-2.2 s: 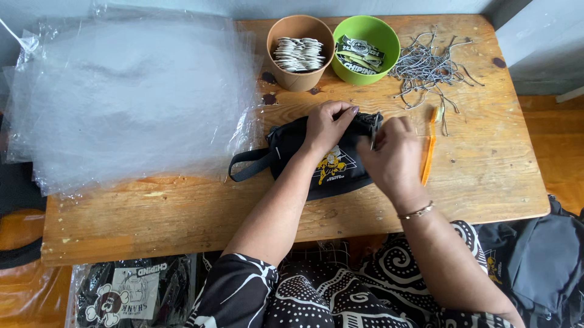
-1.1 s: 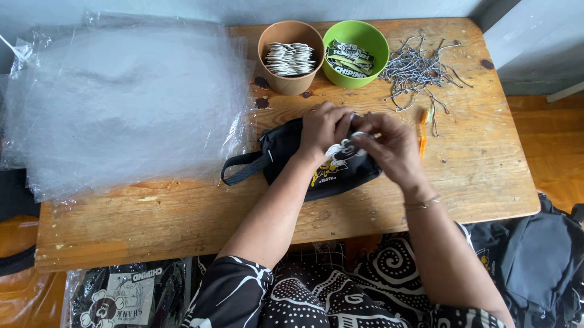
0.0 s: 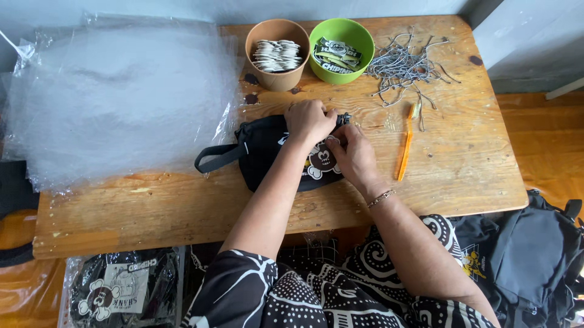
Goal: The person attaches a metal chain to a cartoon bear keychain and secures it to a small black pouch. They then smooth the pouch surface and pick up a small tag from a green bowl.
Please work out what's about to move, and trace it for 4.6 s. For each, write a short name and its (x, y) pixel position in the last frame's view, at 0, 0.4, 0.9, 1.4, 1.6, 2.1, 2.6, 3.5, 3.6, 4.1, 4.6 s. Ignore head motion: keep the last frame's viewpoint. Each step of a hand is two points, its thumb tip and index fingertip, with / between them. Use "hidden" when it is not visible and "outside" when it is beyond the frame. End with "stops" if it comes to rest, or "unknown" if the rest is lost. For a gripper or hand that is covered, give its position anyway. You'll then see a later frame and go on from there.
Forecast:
cartoon bear crossbones keychain: (323, 158) (321, 157) (318, 143) (316, 152) stops
short metal ball chain: hidden hidden hidden hidden (376, 96) (345, 106) (337, 113) (336, 109) (336, 108) (336, 107) hidden
right hand: (328, 139)/(335, 136) (326, 140)/(334, 135) (326, 128)/(345, 104) (379, 105)/(385, 104) (374, 101)/(376, 100) (344, 106)/(341, 102) (338, 115)/(339, 113) (338, 113)/(339, 111) (337, 112)/(339, 111) (338, 109)/(340, 107) (333, 110)/(335, 108)

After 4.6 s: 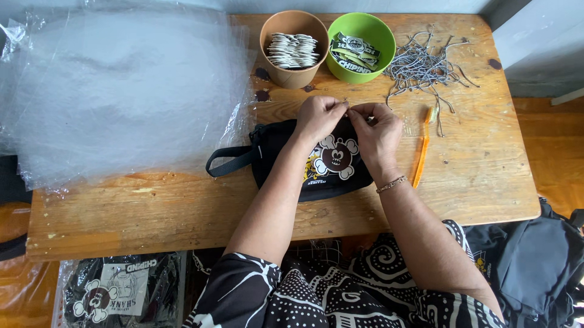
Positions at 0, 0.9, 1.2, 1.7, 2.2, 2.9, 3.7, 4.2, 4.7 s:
short metal ball chain: hidden hidden hidden hidden hidden (353, 110) (369, 113) (367, 128) (351, 114)
right hand: (350, 112)/(352, 109) (348, 113)/(354, 112) (345, 112)/(350, 111) (344, 111)/(352, 111) (348, 110)/(353, 111) (357, 107)/(357, 112) (375, 111)/(369, 107) (373, 115)/(368, 102) (351, 117)/(352, 113)

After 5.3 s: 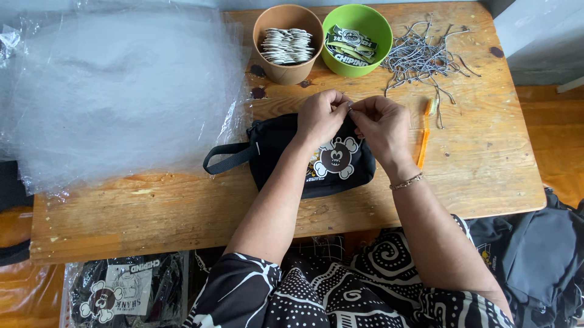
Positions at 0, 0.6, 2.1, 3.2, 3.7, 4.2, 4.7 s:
left hand: (348, 105)/(350, 104) (348, 109)/(352, 107) (341, 111)/(344, 112) (341, 108)/(338, 112) (340, 107)/(340, 109) (342, 111)/(345, 109) (341, 111)/(344, 113)
right hand: (351, 113)/(353, 108) (354, 112)/(362, 103) (343, 112)/(348, 109) stops

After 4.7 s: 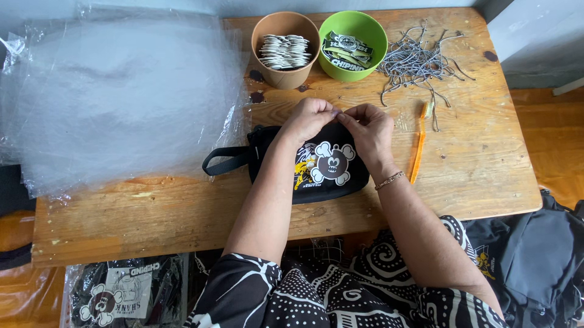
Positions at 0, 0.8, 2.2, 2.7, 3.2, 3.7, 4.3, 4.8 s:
cartoon bear crossbones keychain: (332, 164) (332, 164) (332, 164) (332, 164) (328, 167) (352, 147) (357, 142) (360, 146)
short metal ball chain: hidden (338, 119) (343, 120) (352, 114) (352, 112) (354, 115) (354, 123) (353, 123)
left hand: (339, 114)/(342, 116) (333, 109)/(336, 109) (339, 110)/(343, 103) (353, 127)/(355, 119) (347, 118)/(351, 114) (352, 123)/(352, 120) (351, 133)/(352, 130) (350, 132)/(354, 129)
right hand: (338, 115)/(344, 114) (341, 125)/(345, 116) (347, 123)/(349, 118) (350, 116)/(353, 116) (329, 160)/(334, 145) (358, 136)/(356, 127) (354, 130)/(350, 116) (357, 129)/(355, 124)

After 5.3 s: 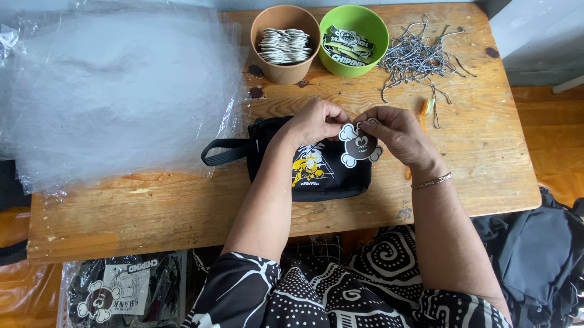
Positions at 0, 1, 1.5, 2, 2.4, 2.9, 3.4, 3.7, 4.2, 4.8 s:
cartoon bear crossbones keychain: (360, 143) (358, 142) (352, 150) (347, 146) (347, 145) (346, 146) (335, 138) (334, 124) (335, 119) (336, 113)
left hand: (346, 131)/(352, 128) (351, 130)/(353, 129) (349, 130)/(351, 131) (345, 136)/(348, 128) (344, 134)/(350, 125) (343, 135)/(348, 125) (331, 124)/(349, 117) (331, 113)/(340, 105) (330, 111)/(337, 102) (327, 109)/(334, 100)
right hand: (359, 125)/(354, 121) (356, 122)/(359, 116) (354, 124)/(356, 120) (351, 120)/(353, 117) (350, 127)/(348, 117) (348, 125)/(348, 121) (358, 129)/(354, 117) (337, 145)/(341, 125) (328, 133)/(342, 126) (339, 118)/(342, 118)

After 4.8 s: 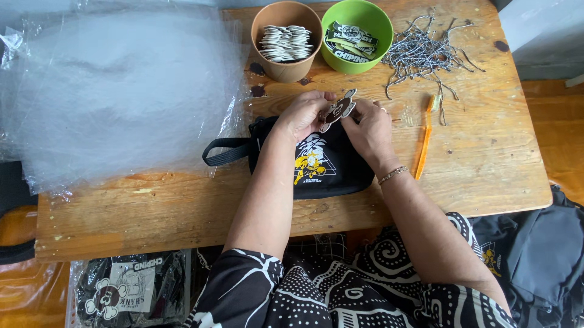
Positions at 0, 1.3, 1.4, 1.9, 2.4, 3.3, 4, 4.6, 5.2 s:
cartoon bear crossbones keychain: (339, 110) (334, 116) (332, 113) (328, 114) (329, 107) (331, 110) (328, 117) stops
right hand: (342, 116)/(344, 115) (353, 123)/(351, 105) (353, 121)/(351, 103) (328, 131)/(339, 110) (329, 123)/(334, 116) (337, 117)/(339, 112) (383, 98)/(389, 96) (385, 120)/(381, 113) (380, 115)/(389, 112)

